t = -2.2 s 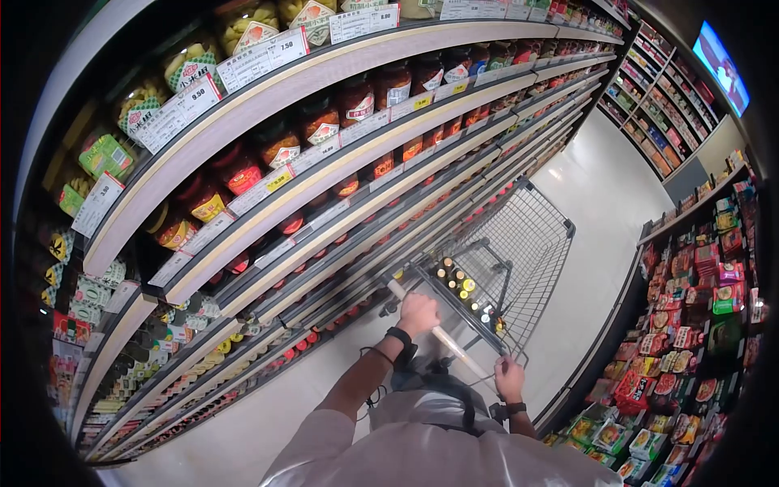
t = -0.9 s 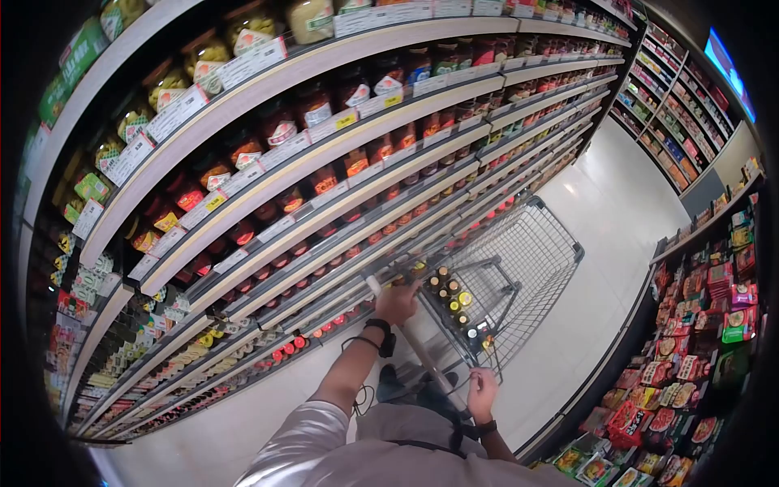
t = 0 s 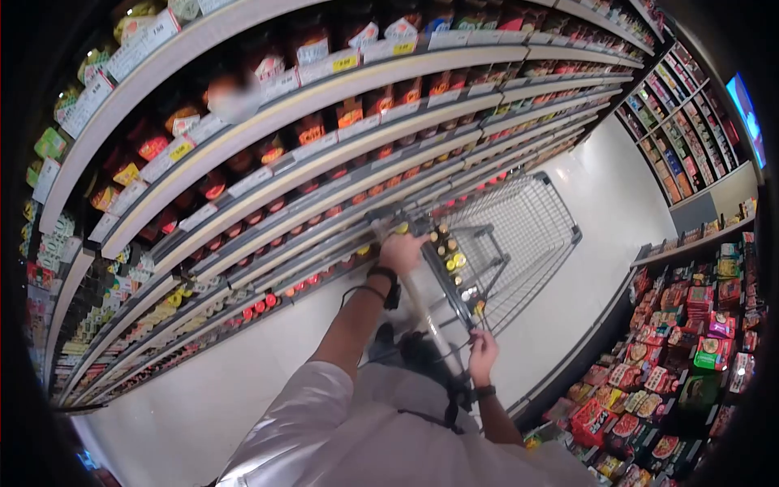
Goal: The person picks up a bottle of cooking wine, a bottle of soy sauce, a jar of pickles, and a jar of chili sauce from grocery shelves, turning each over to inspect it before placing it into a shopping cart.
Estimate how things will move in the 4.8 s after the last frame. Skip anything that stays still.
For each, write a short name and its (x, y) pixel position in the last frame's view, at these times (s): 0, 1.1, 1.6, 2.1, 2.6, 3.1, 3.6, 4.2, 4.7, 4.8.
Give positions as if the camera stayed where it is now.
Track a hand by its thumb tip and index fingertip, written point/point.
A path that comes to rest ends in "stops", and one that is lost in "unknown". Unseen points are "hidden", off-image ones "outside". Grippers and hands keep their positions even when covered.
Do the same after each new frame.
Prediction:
wire shopping cart: (493, 256) (481, 267) (478, 272) (477, 276) (479, 277) (485, 275) (484, 277) (487, 278) (490, 274) (499, 270)
left hand: (416, 255)/(428, 238) (421, 258)/(431, 240) (416, 265)/(426, 248) (416, 271)/(424, 249) stops
right hand: (480, 335)/(473, 333) (481, 336)/(475, 338) (476, 341)/(469, 343) (467, 348)/(464, 349) (468, 349)/(464, 350) (577, 312)/(575, 310) unknown

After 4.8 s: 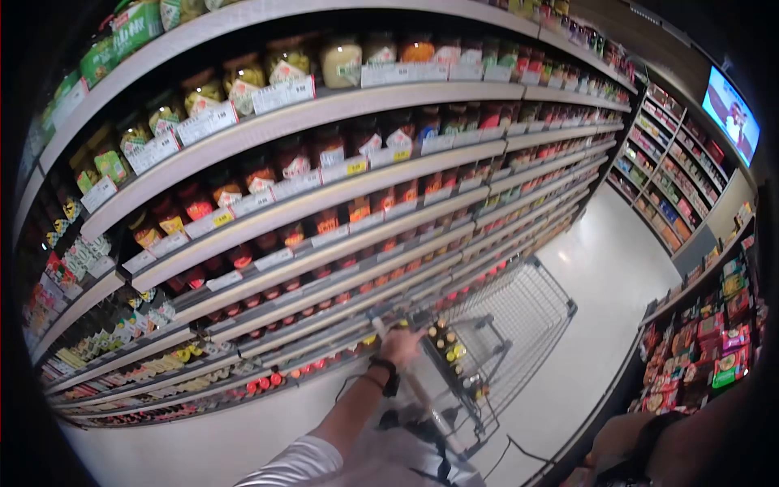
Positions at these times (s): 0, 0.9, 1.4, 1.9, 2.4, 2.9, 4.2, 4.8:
chili sauce jar with green lid: (225, 189) (225, 189) (225, 189) (224, 186) (214, 192) (452, 362) (498, 414) (490, 394)
wire shopping cart: (492, 341) (486, 345) (487, 339) (487, 340) (489, 338) (518, 324) stops
left hand: (418, 352)/(423, 332) (411, 335)/(418, 332) (234, 204)/(217, 188) (229, 181)/(210, 181) (227, 204)/(214, 182) (463, 371)/(457, 343) (490, 439)/(513, 368) (471, 413)/(494, 354)
right hand: (663, 363)/(674, 338) (612, 402)/(628, 362) (472, 426)/(479, 413) (470, 424)/(475, 420) (471, 425)/(475, 417) (474, 405)/(502, 357) (483, 440)/(535, 380) (483, 420)/(533, 363)

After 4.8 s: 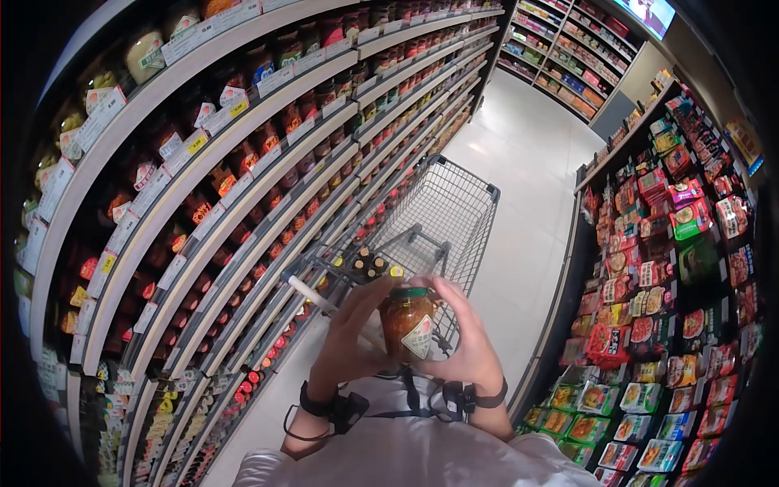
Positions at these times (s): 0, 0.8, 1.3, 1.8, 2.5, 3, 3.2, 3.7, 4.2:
chili sauce jar with green lid: (410, 324) (413, 319) (416, 318) (418, 320) (421, 321) stops
left hand: (400, 350)/(390, 281) (414, 349)/(397, 269) (417, 352)/(400, 269) (420, 351)/(404, 272) (419, 353)/(401, 269) (420, 356)/(404, 272) (423, 356)/(407, 272) (430, 354)/(412, 276) (431, 358)/(412, 277)
right hand: (415, 354)/(433, 279) (416, 356)/(454, 278) (420, 365)/(462, 272) (425, 368)/(460, 274) (427, 366)/(454, 282) (429, 368)/(454, 286) (430, 368)/(456, 285) (433, 368)/(457, 287) (428, 364)/(451, 288)

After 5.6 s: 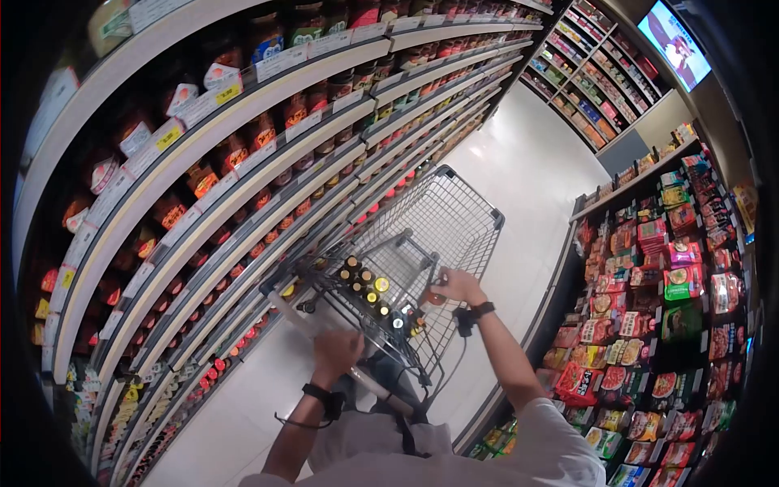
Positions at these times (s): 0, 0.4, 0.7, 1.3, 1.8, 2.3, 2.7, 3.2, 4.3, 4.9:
chili sauce jar with green lid: (437, 290) (402, 295) (395, 294) (406, 301) hidden hidden hidden hidden hidden hidden
wire shopping cart: (414, 262) (414, 237) (414, 231) (427, 235) (403, 272) (412, 268) (411, 273) (418, 267) stops
left hand: (361, 340)/(352, 346) (355, 337)/(348, 344) (353, 337)/(349, 343) (355, 337)/(351, 344) (360, 336)/(356, 340) (360, 329)/(354, 333) (361, 326)/(356, 330) (51, 307)/(42, 306) unknown
right hand: (430, 291)/(441, 278) (396, 290)/(412, 278) (388, 294)/(403, 287) (411, 283)/(418, 280) (453, 340)/(454, 328) (440, 342)/(444, 330) (436, 352)/(441, 339) (435, 348)/(437, 339) stops

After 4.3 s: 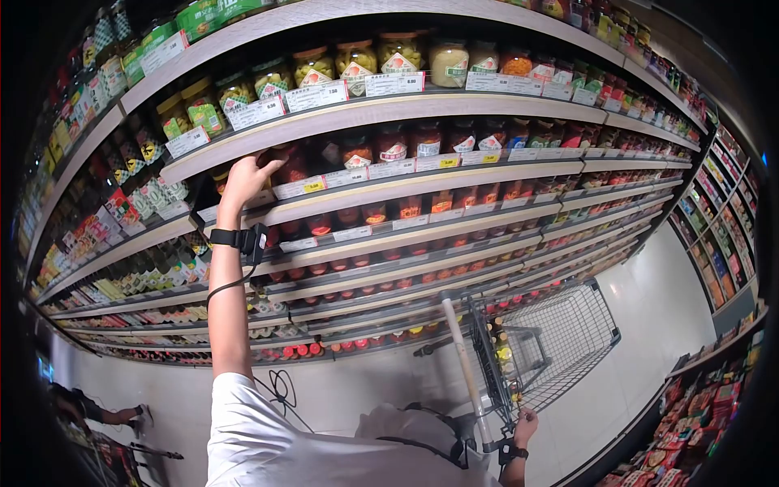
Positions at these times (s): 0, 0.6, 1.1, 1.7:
wire shopping cart: (542, 349) (542, 346) (541, 348) (556, 337)
left hand: (276, 164)/(270, 146) (276, 165)/(268, 149) (331, 183)/(332, 172) (461, 244)/(465, 235)

